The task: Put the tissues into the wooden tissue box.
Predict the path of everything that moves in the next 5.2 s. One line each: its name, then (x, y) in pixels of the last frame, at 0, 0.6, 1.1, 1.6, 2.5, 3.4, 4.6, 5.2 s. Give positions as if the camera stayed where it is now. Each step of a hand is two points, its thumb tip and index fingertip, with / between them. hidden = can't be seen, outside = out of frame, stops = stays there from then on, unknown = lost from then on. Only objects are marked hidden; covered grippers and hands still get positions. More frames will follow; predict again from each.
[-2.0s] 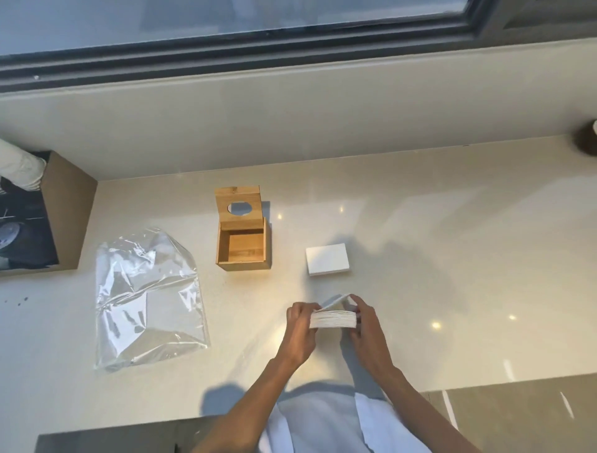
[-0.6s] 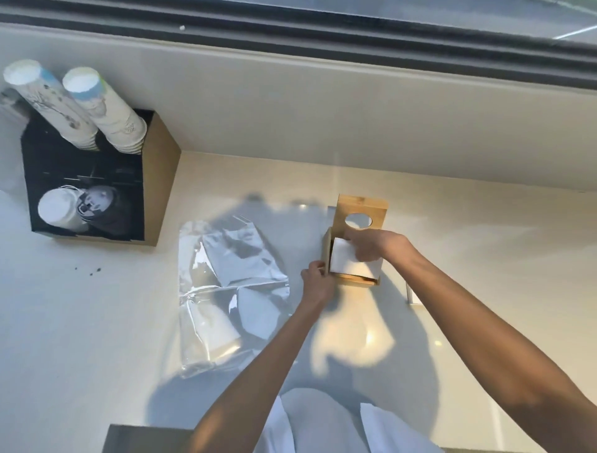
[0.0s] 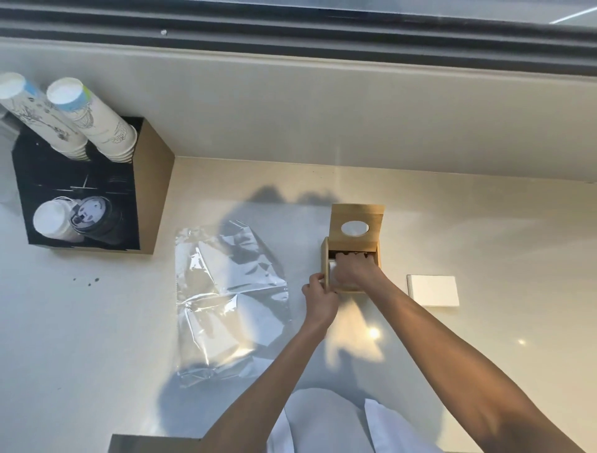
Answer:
white tissue stack: (434, 290) (434, 290) (434, 290) (434, 290) (441, 289) (443, 297) (355, 264) (348, 275)
left hand: (330, 293)/(329, 277) (328, 294)/(327, 278) (326, 288)/(324, 276) (328, 292)/(316, 273) (424, 295)/(426, 284) (432, 303)/(431, 286) (334, 281)/(326, 262) (327, 279)/(326, 265)
right hand: (337, 271)/(342, 267) (328, 285)/(336, 269) (346, 277)/(335, 260) (356, 270)/(348, 254) (461, 309)/(462, 293) (455, 304)/(458, 275) (359, 251)/(346, 246) (355, 263)/(342, 259)

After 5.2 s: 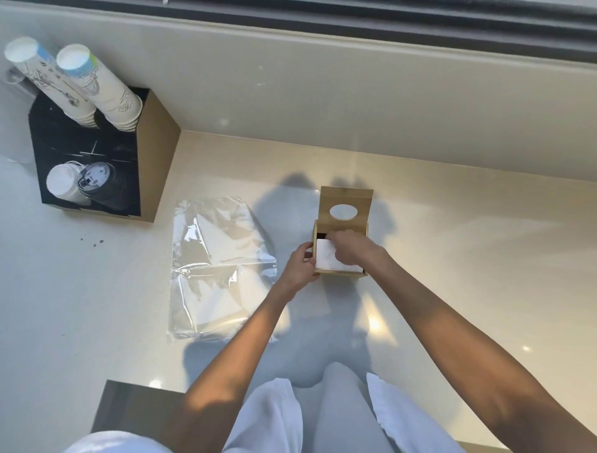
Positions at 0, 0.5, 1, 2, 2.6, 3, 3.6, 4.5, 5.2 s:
white tissue stack: (336, 257) (329, 257) (332, 259) (344, 259) (349, 263) (390, 299) (389, 318) hidden hidden
wooden tissue box: (340, 243) (340, 243) (340, 243) (345, 246) (348, 248) (384, 279) (383, 293) (374, 290) (375, 208)
left hand: (314, 259)/(315, 245) (312, 260)/(315, 249) (313, 260)/(313, 256) (319, 260)/(322, 247) (335, 237)/(335, 243) (371, 267)/(370, 269) (368, 233)/(376, 241) (360, 319)/(358, 299) (386, 225)/(373, 216)
right hand: (342, 246)/(332, 241) (335, 260)/(325, 244) (338, 258)/(331, 247) (368, 266)/(364, 249) (383, 239)/(364, 243) (432, 279)/(406, 275) (458, 249)/(418, 250) (397, 324)/(398, 295) (396, 231)/(399, 198)

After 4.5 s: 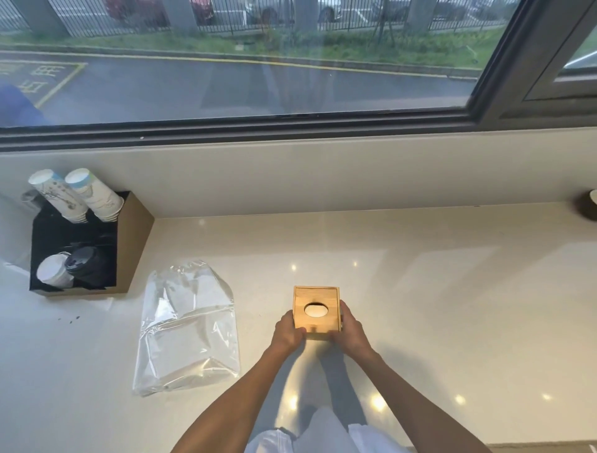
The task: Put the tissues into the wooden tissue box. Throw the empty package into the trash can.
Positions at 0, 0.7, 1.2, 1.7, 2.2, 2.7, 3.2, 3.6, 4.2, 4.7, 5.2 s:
wooden tissue box: (316, 312) (307, 248) (307, 251) (307, 251) (307, 251) (307, 251) (307, 251) (307, 251) (307, 251) hidden hidden
clear plastic package: (187, 327) (187, 327) (187, 327) (200, 325) (214, 384) outside outside outside outside (199, 441) (198, 439)
left hand: (302, 332)/(301, 318) (306, 251)/(301, 249) (266, 289)/(277, 289) (140, 346)/(125, 337) (149, 446)/(155, 399) outside unknown
right hand: (331, 329)/(328, 306) (321, 259)/(319, 235) (317, 279)/(313, 279) (229, 318)/(231, 312) (207, 412)/(232, 382) outside unknown

